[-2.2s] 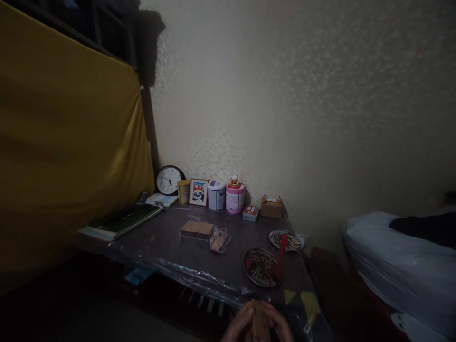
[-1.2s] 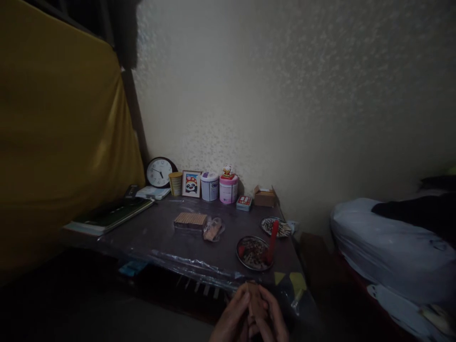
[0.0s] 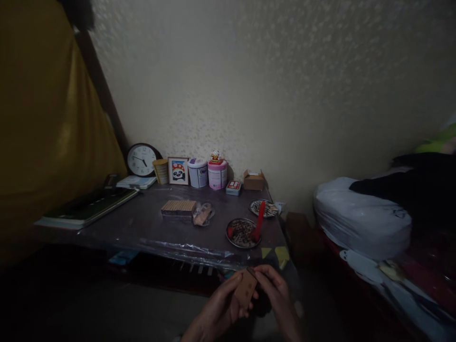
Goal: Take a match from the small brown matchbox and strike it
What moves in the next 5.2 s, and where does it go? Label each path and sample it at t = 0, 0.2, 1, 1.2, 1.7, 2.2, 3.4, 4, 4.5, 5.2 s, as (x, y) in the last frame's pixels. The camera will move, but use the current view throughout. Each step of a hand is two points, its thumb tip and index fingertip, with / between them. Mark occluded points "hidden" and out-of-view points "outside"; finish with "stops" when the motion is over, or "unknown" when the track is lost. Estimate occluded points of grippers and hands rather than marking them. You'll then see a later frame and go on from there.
small brown matchbox: (245, 289) (245, 288) (238, 288) (238, 289) (239, 298) (239, 300) (240, 302) (240, 303) (241, 306) (241, 289)
left hand: (241, 273)/(253, 274) (241, 274)/(253, 276) (237, 275)/(248, 280) (237, 276)/(248, 279) (240, 280)/(251, 285) (241, 281)/(252, 290) (246, 282)/(253, 295) (246, 282)/(250, 298) (248, 287)/(253, 300) (243, 277)/(247, 280)
right hand: (256, 271)/(254, 276) (257, 270)/(256, 274) (251, 274)/(250, 280) (251, 276)/(249, 282) (249, 289)/(248, 293) (249, 291)/(245, 293) (251, 292)/(249, 301) (250, 295)/(248, 304) (252, 299)/(249, 305) (257, 285)/(251, 281)

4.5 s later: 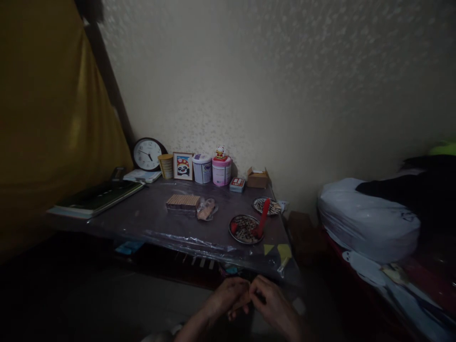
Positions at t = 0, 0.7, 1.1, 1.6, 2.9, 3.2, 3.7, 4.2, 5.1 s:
small brown matchbox: (242, 299) (243, 283) (242, 277) (241, 275) (240, 279) (240, 281) (240, 281) (242, 277) (247, 270)
left hand: (250, 281)/(254, 294) (245, 272)/(249, 275) (243, 267)/(243, 260) (242, 267)/(240, 255) (240, 262)/(237, 262) (239, 261)/(237, 270) (238, 261)/(237, 272) (240, 264)/(239, 263) (251, 281)/(248, 257)
right hand: (254, 294)/(251, 299) (259, 280)/(253, 276) (256, 275)/(259, 279) (253, 279)/(257, 286) (246, 293)/(246, 299) (245, 293)/(246, 299) (246, 292)/(248, 297) (247, 287)/(251, 293) (256, 277)/(258, 284)

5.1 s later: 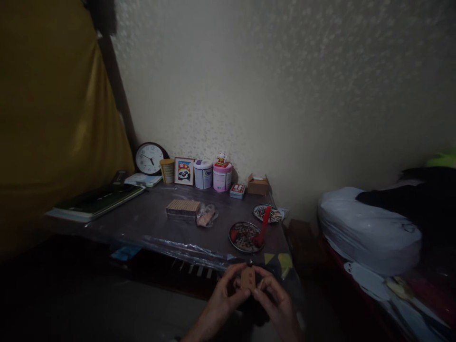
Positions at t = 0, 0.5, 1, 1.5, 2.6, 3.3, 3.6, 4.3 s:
wooden match: (259, 284) (260, 284) (266, 281) (271, 272) (267, 274) (260, 273) (264, 273) (274, 267)
left hand: (251, 292)/(249, 266) (250, 296)/(250, 269) (249, 293)/(249, 271) (245, 287)/(247, 272) (244, 280)/(247, 270) (243, 283)/(246, 273) (243, 280)/(245, 275) (242, 279)/(244, 276)
right hand: (256, 288)/(258, 295) (256, 288)/(259, 295) (261, 283)/(261, 286) (266, 278)/(269, 268) (274, 272)/(271, 274) (270, 287)/(265, 280) (276, 290)/(270, 282) (280, 276)/(276, 274)

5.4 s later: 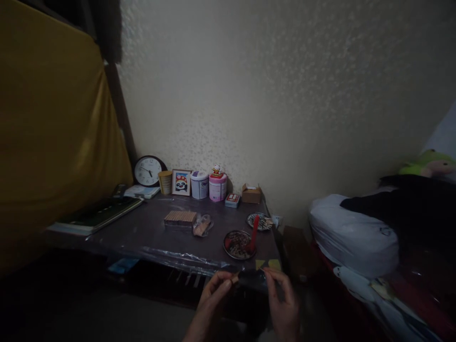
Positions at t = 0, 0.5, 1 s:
wooden match: (262, 270) (259, 279) (263, 267)
right hand: (268, 276)/(265, 277) (263, 290)/(258, 283) (271, 274)/(269, 273)

